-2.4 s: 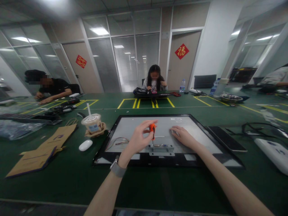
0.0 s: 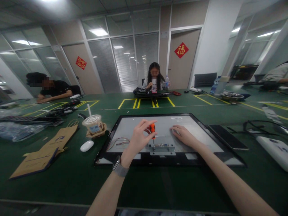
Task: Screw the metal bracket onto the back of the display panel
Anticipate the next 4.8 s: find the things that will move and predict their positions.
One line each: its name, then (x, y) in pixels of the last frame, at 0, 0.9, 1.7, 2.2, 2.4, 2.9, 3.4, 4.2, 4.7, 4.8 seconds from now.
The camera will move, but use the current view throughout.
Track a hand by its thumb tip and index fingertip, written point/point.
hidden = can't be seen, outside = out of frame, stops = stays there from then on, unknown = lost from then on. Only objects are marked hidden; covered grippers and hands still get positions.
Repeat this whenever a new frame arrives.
orange and black screwdriver: (153, 135) (151, 134) (161, 135) (162, 136) (162, 136) (167, 136) (170, 134) (168, 134) (166, 135) (165, 135)
left hand: (157, 132)/(157, 122) (154, 130)/(155, 120) (161, 133)/(159, 124) (163, 134)/(161, 126) (163, 133)/(161, 125) (166, 136)/(169, 127) (168, 123)/(177, 122) (167, 127)/(171, 123) (165, 125)/(169, 123) (166, 126)/(169, 124)

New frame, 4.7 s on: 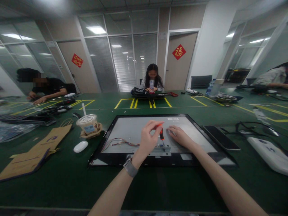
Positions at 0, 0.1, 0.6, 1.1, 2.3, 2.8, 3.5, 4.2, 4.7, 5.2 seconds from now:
left hand: (161, 126)/(165, 124) (162, 127)/(165, 125) (163, 128)/(165, 125) (164, 127)/(165, 126) (161, 126)/(168, 123) (160, 126)/(166, 124) (167, 129)/(166, 128) (159, 124)/(167, 123) (163, 127)/(165, 126) (166, 128)/(166, 128)

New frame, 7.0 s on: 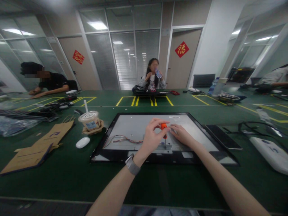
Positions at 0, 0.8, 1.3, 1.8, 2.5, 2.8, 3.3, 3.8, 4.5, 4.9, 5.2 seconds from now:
left hand: (169, 127)/(170, 124) (163, 123)/(169, 120) (166, 126)/(172, 123) (172, 130)/(170, 127) (168, 130)/(173, 123) (166, 129)/(172, 120) (167, 129)/(170, 121) (168, 128)/(168, 123) stops

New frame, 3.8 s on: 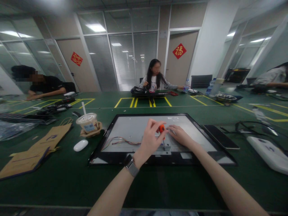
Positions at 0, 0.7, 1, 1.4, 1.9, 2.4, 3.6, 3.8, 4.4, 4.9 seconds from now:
left hand: (166, 129)/(166, 124) (165, 128)/(167, 124) (167, 129)/(168, 125) (167, 129)/(169, 126) (166, 128)/(169, 125) (165, 128)/(167, 122) (165, 128)/(168, 127) (161, 126)/(168, 123) (165, 128)/(167, 121) (164, 126)/(164, 123)

